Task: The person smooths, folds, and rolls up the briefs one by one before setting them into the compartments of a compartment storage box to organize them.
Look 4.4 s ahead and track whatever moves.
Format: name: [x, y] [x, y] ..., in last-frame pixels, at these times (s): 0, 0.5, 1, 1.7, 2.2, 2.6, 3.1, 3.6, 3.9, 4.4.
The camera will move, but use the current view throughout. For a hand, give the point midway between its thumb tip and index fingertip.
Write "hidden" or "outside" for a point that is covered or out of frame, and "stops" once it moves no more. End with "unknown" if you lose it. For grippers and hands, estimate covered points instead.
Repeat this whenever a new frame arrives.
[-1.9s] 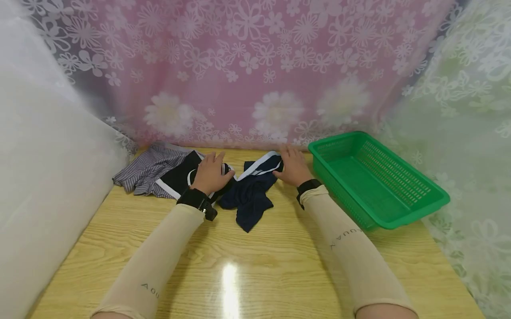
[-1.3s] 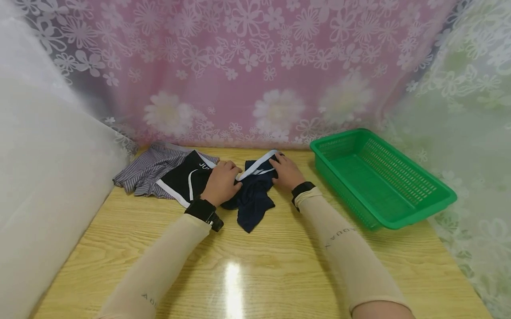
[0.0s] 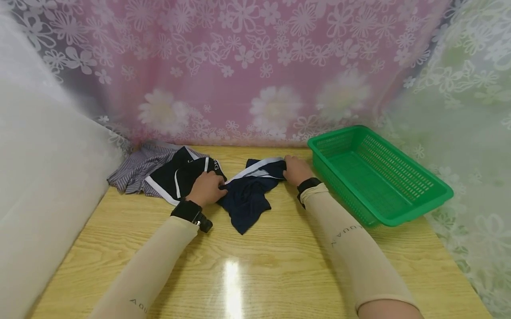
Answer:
navy blue boxer briefs: [248, 191] [247, 191] [239, 185] [249, 199] [246, 221] [248, 220] [248, 213] stops
left hand: [228, 189] [222, 179] [214, 159] [217, 169] [209, 162] [220, 187] [218, 193] stops
right hand: [289, 166] [293, 168] [297, 151] [303, 169] [297, 158] [288, 181] [281, 186] stops

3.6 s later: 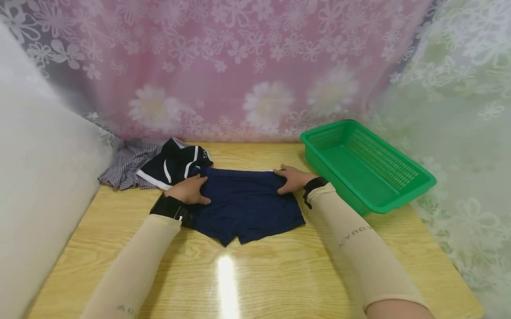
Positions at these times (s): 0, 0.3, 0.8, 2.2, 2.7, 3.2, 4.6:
left hand: [213, 189] [213, 188] [213, 188] [209, 178] [202, 168] [197, 171] [198, 177]
right hand: [279, 180] [279, 180] [278, 180] [271, 172] [228, 198] [204, 219] [196, 225]

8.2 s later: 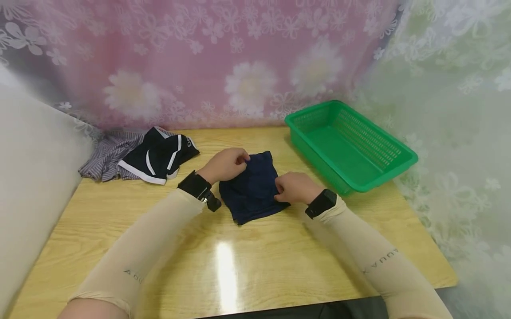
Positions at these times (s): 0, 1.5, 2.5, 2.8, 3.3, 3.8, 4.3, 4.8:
navy blue boxer briefs: [252, 190] [249, 189] [246, 196] [246, 202] stops
left hand: [252, 163] [239, 219] [229, 223] [228, 229] [222, 215] [218, 196] [229, 205] [231, 214]
right hand: [282, 197] [284, 210] [280, 217] [276, 224] [275, 214] [275, 197] [272, 202] [270, 214]

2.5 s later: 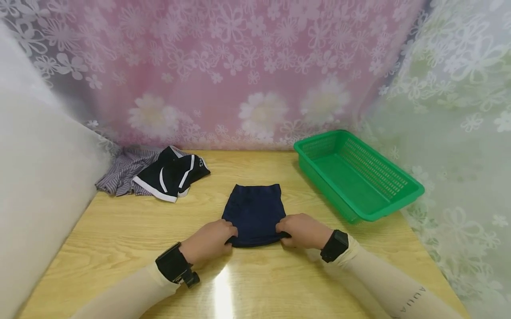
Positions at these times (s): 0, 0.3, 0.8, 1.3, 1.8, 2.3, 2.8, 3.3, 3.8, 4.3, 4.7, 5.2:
navy blue boxer briefs: [255, 215] [254, 222] [252, 219] [253, 218] [254, 219] [254, 220] [253, 219] [253, 221] [246, 214] [244, 215] [240, 213] [241, 197]
left hand: [236, 242] [234, 248] [231, 233] [227, 214] [237, 224] [239, 233] [235, 235] [233, 227] [229, 204] [243, 211] [235, 214] [235, 199]
right hand: [287, 239] [283, 246] [283, 235] [282, 218] [279, 223] [277, 234] [280, 233] [278, 230] [272, 206] [249, 210] [254, 215] [258, 198]

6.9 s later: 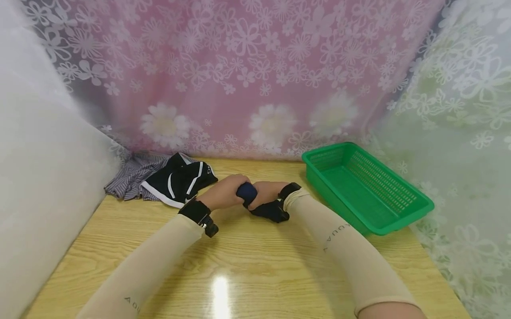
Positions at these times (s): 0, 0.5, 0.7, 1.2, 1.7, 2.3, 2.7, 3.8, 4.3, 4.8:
navy blue boxer briefs: [258, 202] [279, 161] [316, 146] [333, 176] [323, 180] [313, 185] stops
green plastic basket: [363, 188] [363, 188] [363, 188] [363, 188] [352, 187] [342, 185] stops
left hand: [250, 194] [247, 172] [238, 181] [231, 190] [227, 191] [229, 173] [233, 162] [201, 172] [189, 172] [187, 175]
right hand: [252, 205] [278, 157] [316, 143] [333, 168] unknown

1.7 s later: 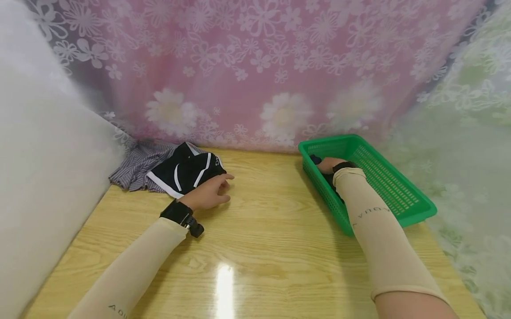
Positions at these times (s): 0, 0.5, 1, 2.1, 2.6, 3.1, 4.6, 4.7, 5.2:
navy blue boxer briefs: [341, 179] [329, 183] stops
black briefs with white trim: [186, 170] [186, 170] [186, 170] [186, 170] [186, 172] [189, 175] [253, 183] [253, 185] [249, 210]
green plastic basket: [374, 188] [362, 186] stops
left hand: [236, 186] [238, 168] [243, 156] [209, 165] [196, 164] [194, 168] [251, 156] [251, 160] [238, 195]

